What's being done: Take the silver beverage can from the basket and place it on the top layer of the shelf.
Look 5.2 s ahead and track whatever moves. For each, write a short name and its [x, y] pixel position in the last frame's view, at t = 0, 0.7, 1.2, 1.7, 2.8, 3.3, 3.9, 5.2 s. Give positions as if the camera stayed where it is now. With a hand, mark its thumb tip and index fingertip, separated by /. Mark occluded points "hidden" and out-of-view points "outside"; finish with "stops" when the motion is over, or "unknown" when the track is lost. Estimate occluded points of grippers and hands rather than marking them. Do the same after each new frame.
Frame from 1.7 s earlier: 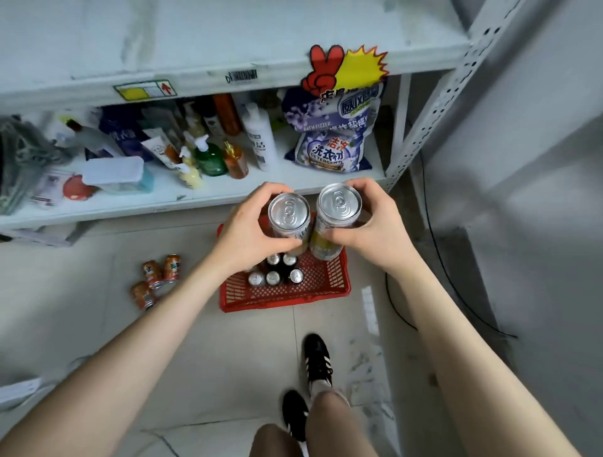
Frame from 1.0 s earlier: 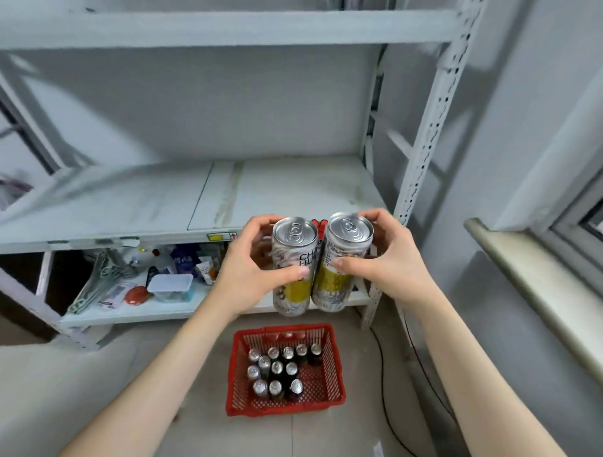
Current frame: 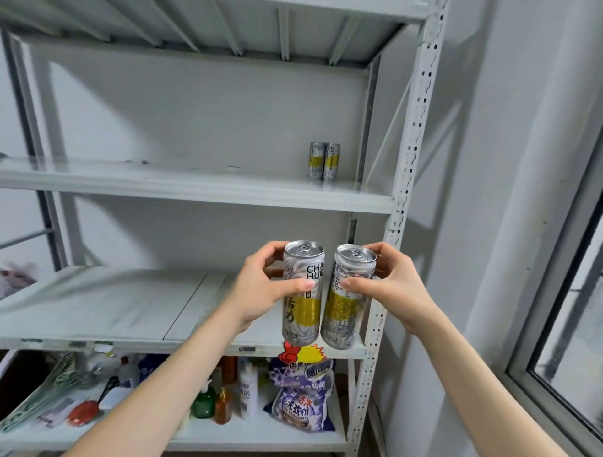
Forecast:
silver can with yellow band: [302, 292] [313, 195] [327, 161] [322, 159] [320, 166] stops
silver can with yellow band: [348, 296] [345, 199] [350, 161] [343, 157] [338, 168] [334, 166] stops
left hand: [315, 288]/[301, 252] [321, 184]/[316, 167] [333, 149]/[328, 138] [327, 151]/[321, 139] [323, 171]/[313, 162] [320, 168]/[312, 161] [319, 167]/[312, 161] [304, 174]/[300, 158]
right hand: [341, 288]/[354, 260] [341, 188]/[352, 174] [348, 147]/[355, 139] [339, 145]/[349, 137] [334, 170]/[342, 159] [329, 168]/[337, 160] [328, 167]/[336, 160] [329, 172]/[340, 157]

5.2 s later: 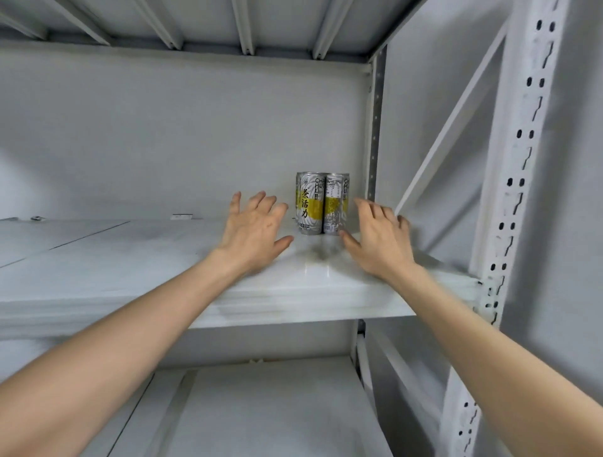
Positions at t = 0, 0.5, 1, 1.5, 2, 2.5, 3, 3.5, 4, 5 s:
left hand: [293, 233]/[284, 202] [306, 310]/[285, 275] outside unknown
right hand: [341, 227]/[357, 197] [367, 313]/[381, 270] outside unknown

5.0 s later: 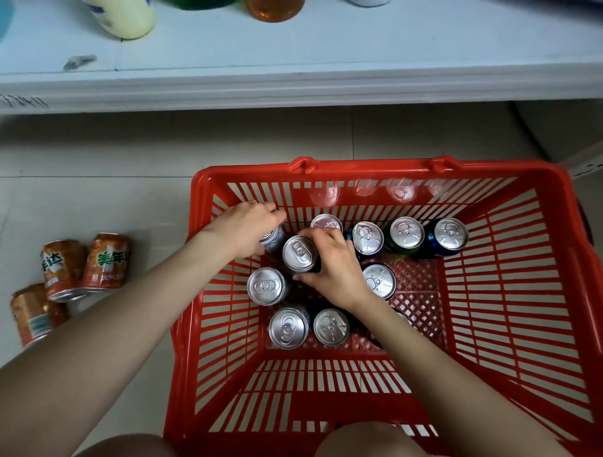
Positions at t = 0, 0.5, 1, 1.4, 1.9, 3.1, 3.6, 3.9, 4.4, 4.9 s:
silver can with yellow band: [271, 237] [272, 222] [254, 204] [145, 114] hidden hidden hidden hidden hidden hidden
silver can with yellow band: [301, 255] [309, 248] [334, 238] [434, 185] hidden hidden hidden hidden hidden hidden
left hand: [260, 249]/[280, 216] [273, 243]/[282, 199] [271, 227]/[249, 164] [220, 188]/outside unknown
right hand: [293, 276]/[301, 232] [300, 268]/[315, 225] [323, 255]/[353, 194] [395, 209]/[457, 68] unknown

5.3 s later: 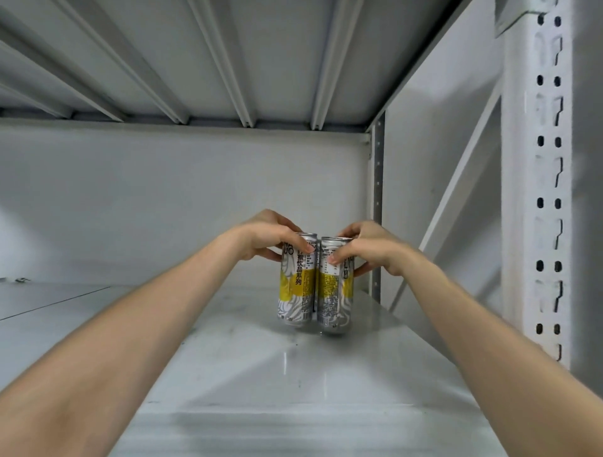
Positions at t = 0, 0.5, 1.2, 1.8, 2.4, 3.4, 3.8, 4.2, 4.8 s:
left hand: [310, 250]/[304, 240] [311, 259]/[304, 248] [306, 299]/[296, 275] [306, 296]/[296, 274] [294, 303]/[280, 269] outside/[149, 455] unknown
right hand: [329, 263]/[334, 245] [326, 268]/[335, 249] [329, 294]/[343, 277] [329, 291]/[339, 276] [329, 288]/[353, 266] outside unknown

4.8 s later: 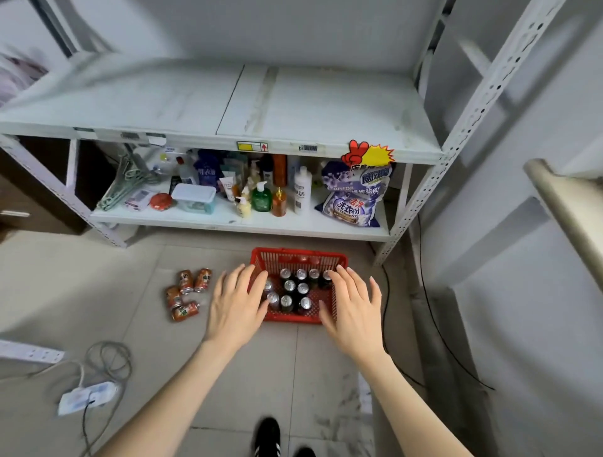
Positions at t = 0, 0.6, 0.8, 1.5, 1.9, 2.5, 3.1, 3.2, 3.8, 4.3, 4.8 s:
silver can with yellow band: [268, 286] [268, 286] [268, 286] [268, 286] [268, 286] [271, 284] [269, 281] [269, 279] [272, 246] [266, 222] [286, 220]
silver can with yellow band: [273, 301] [273, 301] [273, 301] [273, 301] [273, 301] [276, 295] [281, 294] [282, 293] [295, 259] [301, 228] [328, 218]
left hand: [262, 303]/[258, 276] [245, 302]/[247, 280] [248, 297]/[251, 278] [261, 293]/[268, 279] [262, 289]/[272, 279] [267, 291]/[275, 278] [268, 290]/[273, 276] [268, 288]/[273, 274] [271, 256]/[271, 240] [271, 233]/[265, 211] [293, 230]/[282, 200]
right hand: [323, 305]/[332, 277] [286, 304]/[295, 285] [283, 305]/[290, 286] [277, 303]/[279, 290] [273, 305]/[277, 294] [274, 301]/[278, 290] [275, 300]/[282, 289] [277, 299]/[284, 288] [290, 261]/[301, 254] [296, 234]/[307, 221] [323, 217]/[335, 200]

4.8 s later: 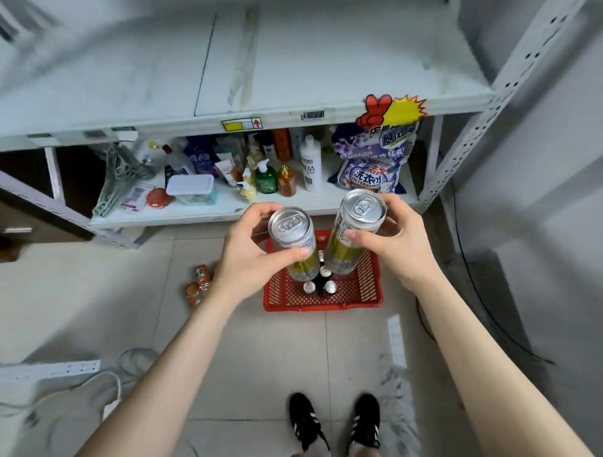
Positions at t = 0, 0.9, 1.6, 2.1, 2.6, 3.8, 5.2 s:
silver can with yellow band: [295, 243] outside hidden hidden outside outside outside
silver can with yellow band: [353, 232] outside hidden hidden hidden outside outside
left hand: [307, 252]/[286, 212] outside unknown
right hand: [346, 233]/[358, 201] outside unknown

